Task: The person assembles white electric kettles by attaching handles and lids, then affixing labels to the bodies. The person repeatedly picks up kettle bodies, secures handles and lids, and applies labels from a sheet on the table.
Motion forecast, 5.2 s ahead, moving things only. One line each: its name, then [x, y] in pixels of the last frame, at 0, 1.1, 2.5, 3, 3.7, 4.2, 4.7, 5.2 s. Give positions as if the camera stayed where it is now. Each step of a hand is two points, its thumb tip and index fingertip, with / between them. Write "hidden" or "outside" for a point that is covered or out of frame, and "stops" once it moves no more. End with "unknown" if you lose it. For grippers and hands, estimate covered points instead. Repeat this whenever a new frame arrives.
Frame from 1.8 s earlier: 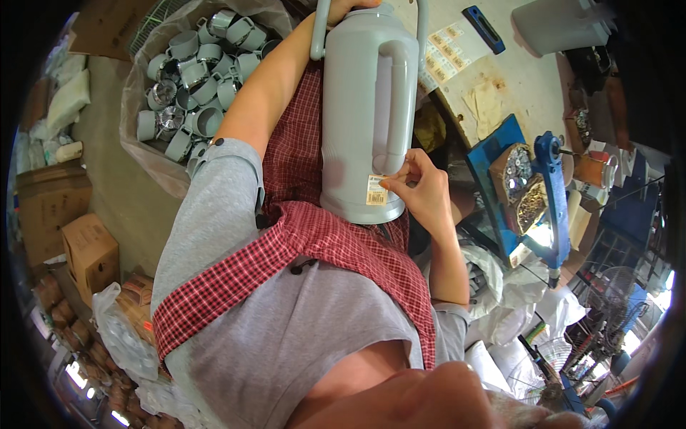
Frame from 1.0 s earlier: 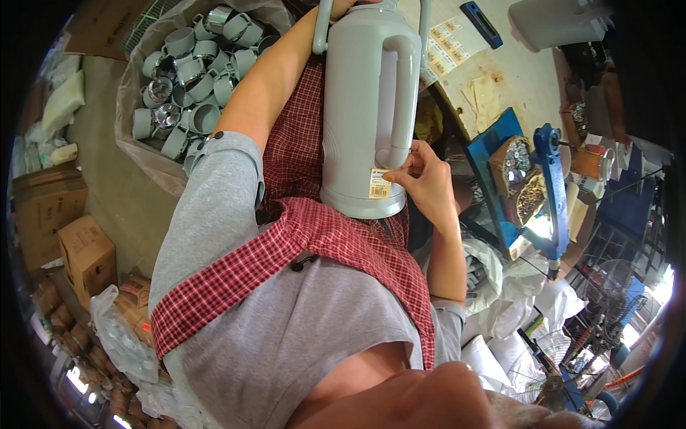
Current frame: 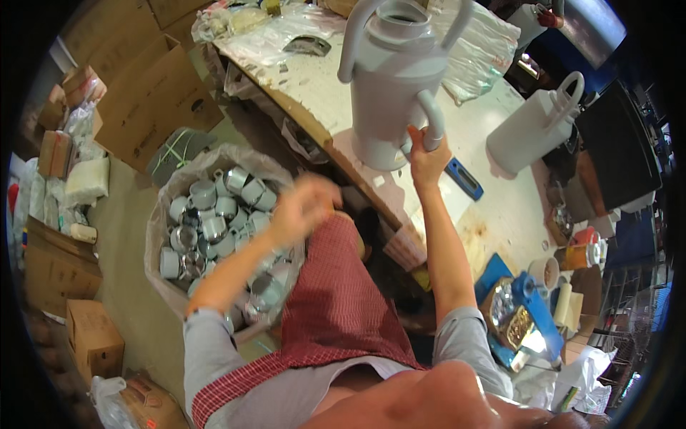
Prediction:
white kettle body with carry handle: [392, 91] [365, 43] stops
white kettle body with carry handle: [531, 131] [472, 197] [373, 289] [367, 287] [361, 270] [378, 249] [450, 255] [500, 300]
left hand: [323, 203]/[327, 192] [132, 345]/[136, 225] [409, 253]/[414, 221] [399, 239]/[397, 210] [342, 180]/[341, 201] [318, 180]/[336, 186] [392, 177]/[403, 187] [496, 258]/[487, 265]
right hand: [410, 124]/[419, 126] [640, 217]/[638, 182] [538, 281]/[540, 279] [536, 284]/[540, 284] [502, 313]/[504, 302] [544, 291]/[551, 285] [522, 329]/[528, 323] [535, 363]/[539, 357]

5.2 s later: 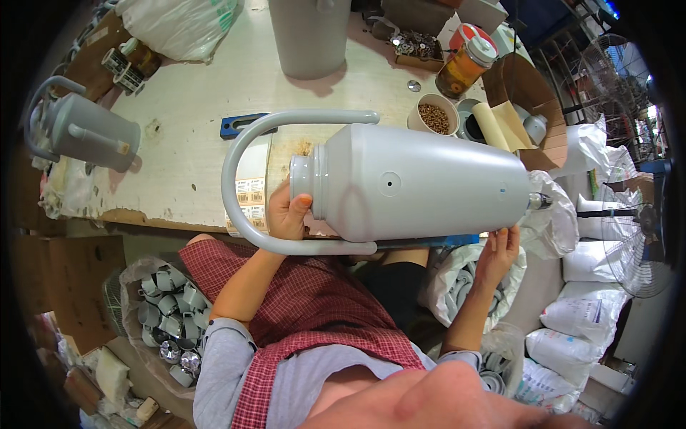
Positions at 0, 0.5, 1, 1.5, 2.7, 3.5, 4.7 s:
white kettle body with carry handle: [413, 182] [409, 193] [388, 176] [389, 179] [402, 191] [398, 192] [384, 194]
gray plastic side handle: hidden hidden hidden [525, 278] [456, 173] [410, 172] [410, 175]
left hand: [300, 196]/[317, 197] [277, 191]/[287, 193] [255, 175]/[272, 156] [263, 190]/[270, 171] [344, 218]/[331, 174] [348, 222]/[338, 181] [348, 228]/[335, 186]
right hand: [504, 229]/[506, 218] [503, 229]/[505, 218] [465, 266]/[472, 261] [521, 283]/[531, 273] [476, 181]/[467, 155] [411, 190]/[401, 158] [416, 193]/[402, 156]

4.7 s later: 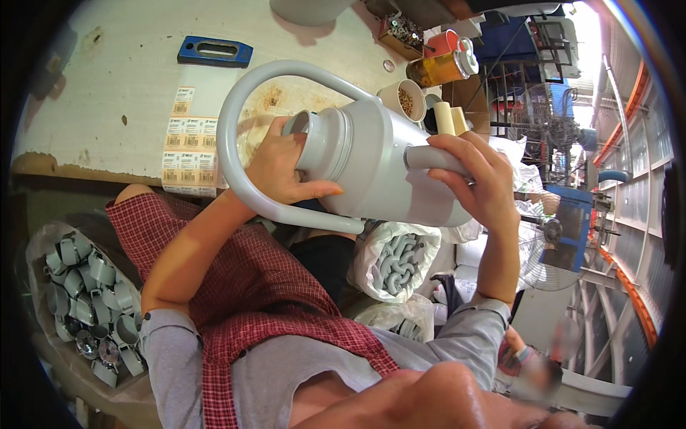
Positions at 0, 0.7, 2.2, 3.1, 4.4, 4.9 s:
white kettle body with carry handle: [384, 166] [387, 166] [199, 180] [195, 199] [304, 173] [283, 162]
gray plastic side handle: [434, 159] [430, 157] [162, 107] [142, 129] [289, 108] [288, 84]
left hand: [336, 195]/[327, 146] [338, 192]/[329, 144] [62, 238]/[83, 209] [61, 260]/[79, 232] [100, 180]/[131, 153] [115, 154]/[150, 157]
right hand: [432, 175]/[435, 140] [423, 168]/[433, 143] [405, 162]/[409, 154] [364, 190]/[365, 178] [407, 206]/[424, 194] [434, 184]/[466, 156]

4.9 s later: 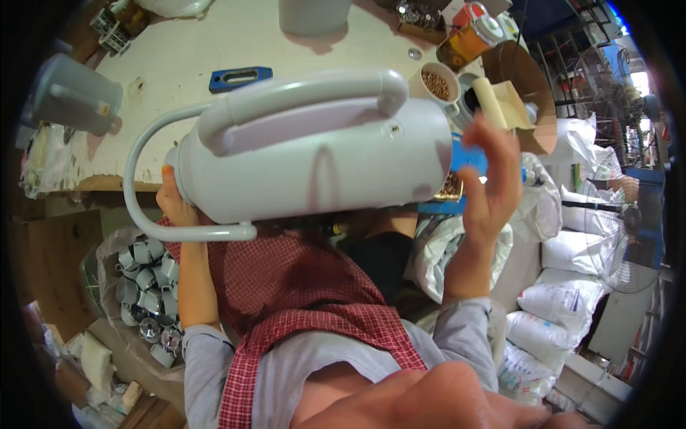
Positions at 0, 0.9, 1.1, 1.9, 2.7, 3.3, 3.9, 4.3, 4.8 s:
white kettle body with carry handle: [313, 161] [294, 166] [295, 168] [279, 137] [213, 153] [237, 252] [228, 276] [209, 289] [207, 261]
gray plastic side handle: [302, 91] [314, 87] [316, 90] [267, 60] [115, 91] [178, 218] [177, 214] [164, 250] [150, 239]
round gray kettle base cap: hidden hidden hidden hidden [460, 336] [353, 234] [348, 233] [315, 251] [292, 200]
left hand: [164, 167]/[195, 168] [162, 157]/[189, 160] [161, 159]/[190, 163] [126, 182]/[144, 170] [93, 226]/[96, 208] [148, 286]/[157, 264] [137, 310]/[150, 294] [127, 318]/[134, 303] [127, 317]/[137, 302]
right hand: [445, 157]/[474, 117] [401, 128]/[402, 92] [404, 128]/[405, 95] [514, 199]/[524, 176] [478, 337]/[483, 340] [355, 288]/[388, 238] [337, 292]/[340, 237] [339, 269]/[288, 167] [305, 251]/[291, 195]

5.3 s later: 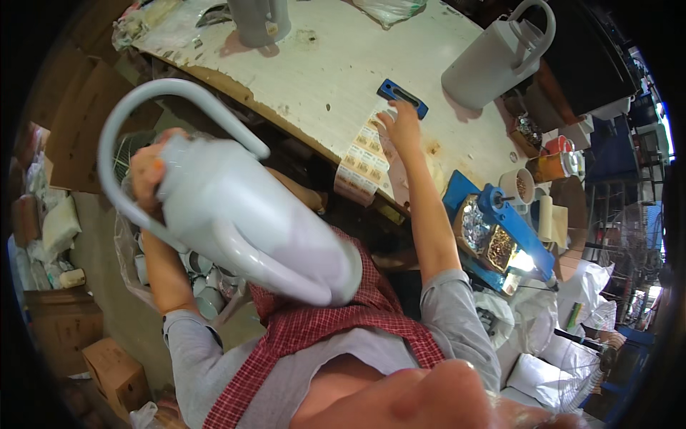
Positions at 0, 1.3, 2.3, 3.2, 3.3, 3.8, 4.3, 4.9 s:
white kettle body with carry handle: [255, 223] [320, 231] [211, 40] [246, 25] stops
white kettle body with carry handle: [489, 64] [489, 64] [489, 64] [328, 233] [323, 230] [336, 231] [329, 226] [312, 230]
gray plastic side handle: [266, 270] [346, 211] [263, 8] [288, 3] stops
round gray kettle base cap: [347, 275] [351, 307] [252, 103] [258, 76] stops
small barcode label: [378, 116] [351, 305] hidden hidden hidden hidden hidden hidden
pale yellow cloth: [424, 175] [424, 175] [424, 175] [426, 189] [426, 178] stops
left hand: [164, 169]/[185, 169] [296, 126]/[301, 141] outside [360, 145]/[377, 153] [354, 140]/[367, 154] [386, 176]/[399, 158] [358, 164]/[367, 143] [236, 149]/[257, 134]
right hand: [380, 118]/[389, 105] [360, 289]/[359, 266] [545, 44]/[565, 47] [445, 193]/[451, 177] [471, 229]/[473, 222] [491, 245]/[495, 241] [499, 190]/[502, 192] [472, 231]/[474, 223]

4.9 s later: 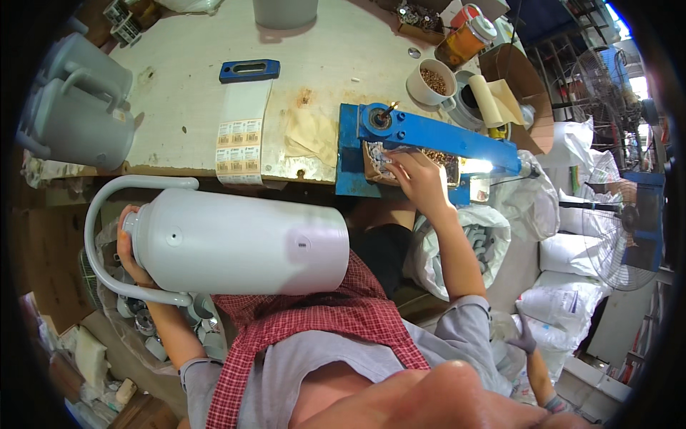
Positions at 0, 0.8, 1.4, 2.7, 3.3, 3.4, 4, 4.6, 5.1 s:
white kettle body with carry handle: [241, 242] [249, 217] [250, 213] [219, 235] [224, 224] [216, 227] [199, 208] [223, 216] [231, 220]
left hand: [122, 232]/[135, 202] [125, 229]/[135, 201] [124, 226]/[135, 198] [115, 263]/[120, 239] [115, 243]/[126, 216] [114, 243]/[126, 216] [122, 214]/[135, 189] [117, 239]/[128, 210] [123, 242]/[135, 213]
right hand: [393, 164]/[391, 154] [425, 117]/[426, 106] [389, 124]/[383, 112] [287, 129]/[289, 123] [394, 99]/[401, 103] [386, 98]/[393, 102] [366, 104]/[382, 102] [381, 110]/[384, 99] [471, 105]/[453, 97]

